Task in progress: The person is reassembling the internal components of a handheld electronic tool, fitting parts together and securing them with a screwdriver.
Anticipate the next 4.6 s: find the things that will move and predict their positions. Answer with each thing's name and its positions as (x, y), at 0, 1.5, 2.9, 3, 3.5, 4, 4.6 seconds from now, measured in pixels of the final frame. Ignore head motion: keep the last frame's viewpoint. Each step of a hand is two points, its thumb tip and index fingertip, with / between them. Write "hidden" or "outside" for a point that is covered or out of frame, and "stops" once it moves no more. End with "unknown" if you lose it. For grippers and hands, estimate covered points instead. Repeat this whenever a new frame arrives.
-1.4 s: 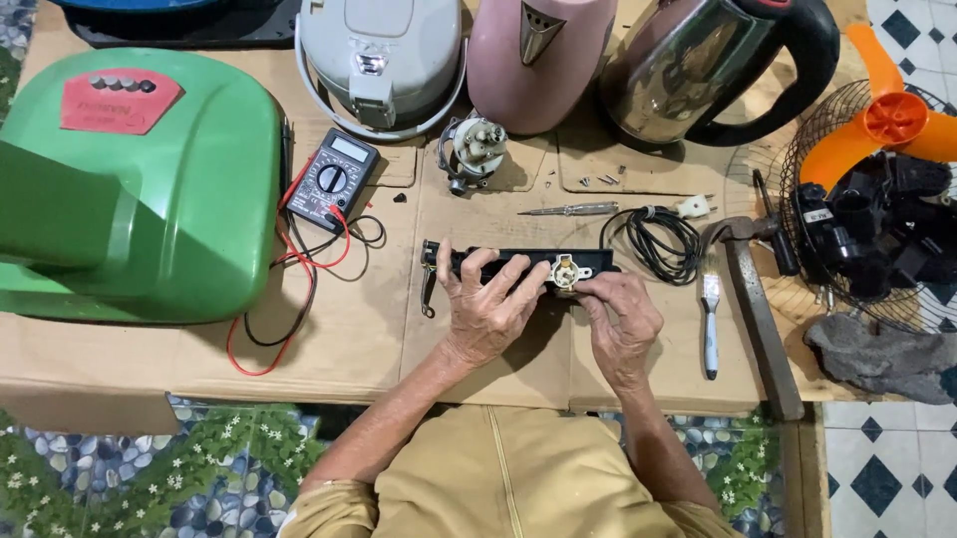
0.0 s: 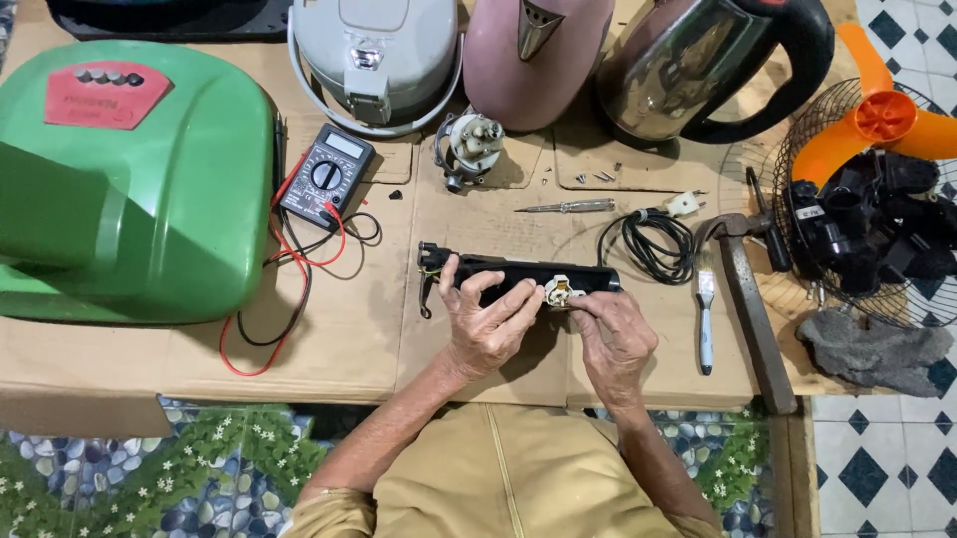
black plastic tool housing: (517, 279) (519, 266) (515, 250) stops
small round motor end cap with metal tabs: (559, 291) (565, 275) (569, 246) stops
left hand: (539, 313)/(541, 291) (545, 272)/(546, 268) (545, 239)/(542, 236) (545, 237)/(543, 232) (547, 239)/(552, 227) (546, 237)/(551, 225) (552, 239)/(553, 233)
right hand: (572, 304)/(569, 300) (578, 274)/(574, 265) (564, 263)/(565, 233) (565, 264)/(563, 233) (568, 260)/(562, 228) (555, 257)/(583, 212) (555, 254)/(593, 213)

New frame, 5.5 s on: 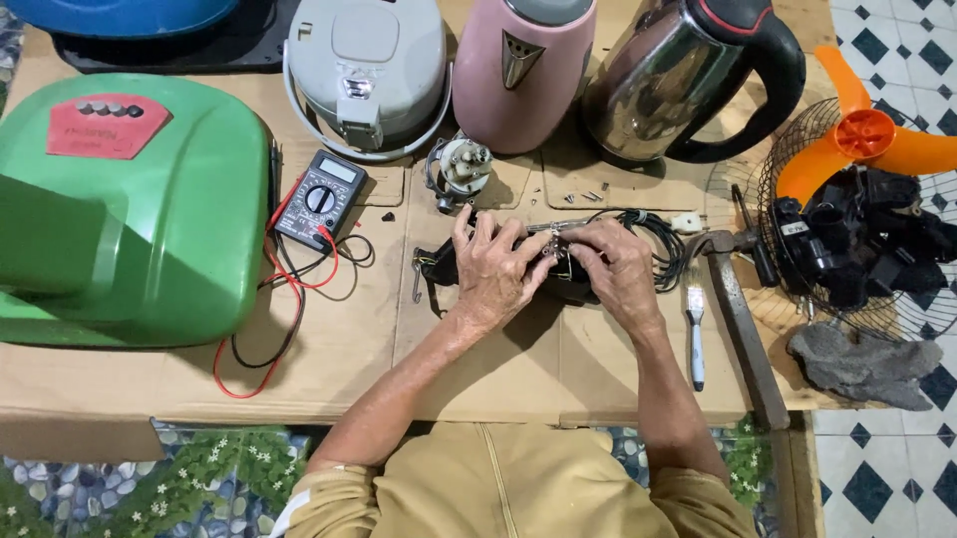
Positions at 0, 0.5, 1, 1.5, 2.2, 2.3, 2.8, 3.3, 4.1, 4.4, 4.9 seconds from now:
right hand: (568, 245)/(561, 232) (566, 252)/(568, 242) (557, 253)/(558, 224) (568, 238)/(560, 231) (549, 254)/(545, 239) (551, 255)/(546, 241) (563, 258)/(556, 237) (560, 257)/(553, 241) (561, 254)/(553, 232) (564, 260)/(557, 236) (566, 283)/(562, 231)

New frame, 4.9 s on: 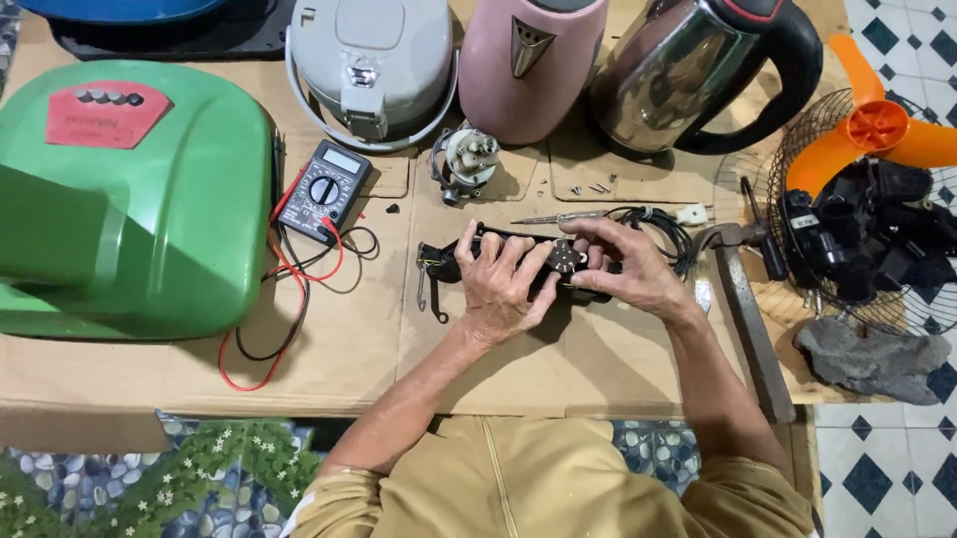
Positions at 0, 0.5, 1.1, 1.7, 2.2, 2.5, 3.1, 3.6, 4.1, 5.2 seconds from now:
left hand: (556, 269)/(549, 243) (548, 271)/(548, 242) (549, 270)/(548, 240) (544, 272)/(549, 239) (536, 276)/(557, 249) (531, 278)/(557, 253) (535, 281)/(560, 253) (530, 283)/(561, 257) (535, 281)/(560, 258) (546, 273)/(540, 242)
right hand: (572, 283)/(568, 230) (556, 279)/(561, 231) (557, 278)/(562, 234) (554, 278)/(560, 232) (555, 281)/(560, 239) (556, 281)/(559, 236) (556, 280)/(557, 233) (579, 259)/(570, 242) (573, 261)/(569, 252) (575, 267)/(570, 258)

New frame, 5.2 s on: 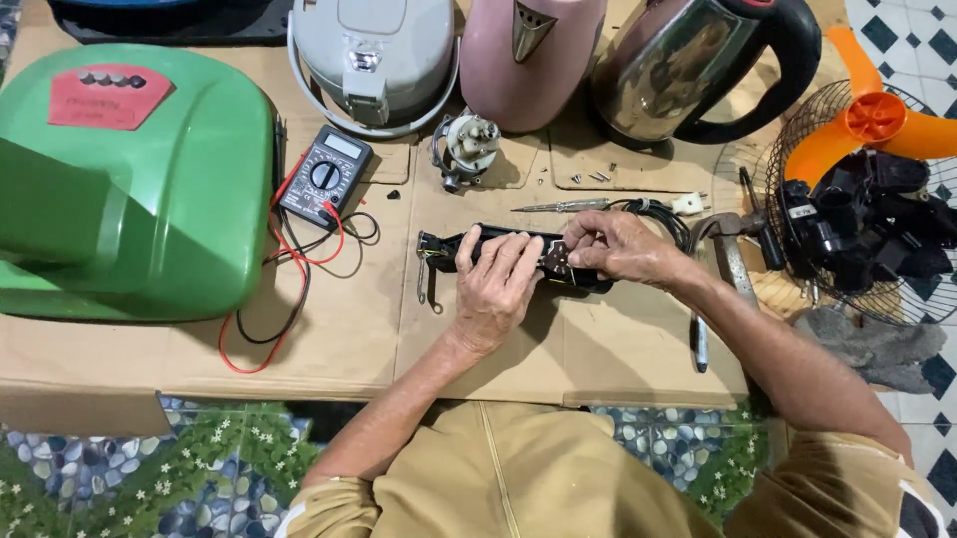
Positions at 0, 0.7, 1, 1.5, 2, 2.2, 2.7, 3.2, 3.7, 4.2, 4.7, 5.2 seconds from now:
left hand: (544, 266)/(539, 234) (547, 265)/(530, 259) (547, 266)/(532, 259) (546, 265)/(534, 260) (542, 264)/(541, 248) (537, 256)/(539, 252) (540, 262)/(540, 248) (544, 257)/(545, 253) (541, 255)/(536, 254) (542, 268)/(531, 255) stops

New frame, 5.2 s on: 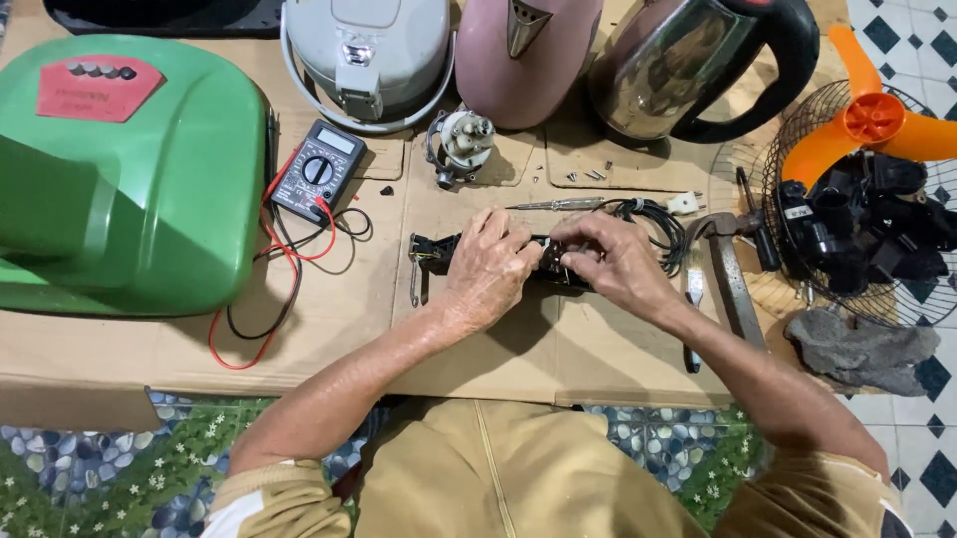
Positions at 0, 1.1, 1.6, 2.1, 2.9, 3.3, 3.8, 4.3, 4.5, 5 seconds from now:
left hand: (539, 255)/(525, 258) (527, 254)/(527, 253) (516, 256)/(525, 246) (529, 243)/(525, 243) (545, 262)/(555, 242) (545, 275)/(553, 251) (548, 268)/(554, 252) stops
right hand: (563, 258)/(553, 236) (555, 269)/(558, 236) (557, 267)/(558, 238) (559, 256)/(561, 228) (562, 264)/(560, 234) (557, 271)/(561, 242) (572, 267)/(575, 252) stops

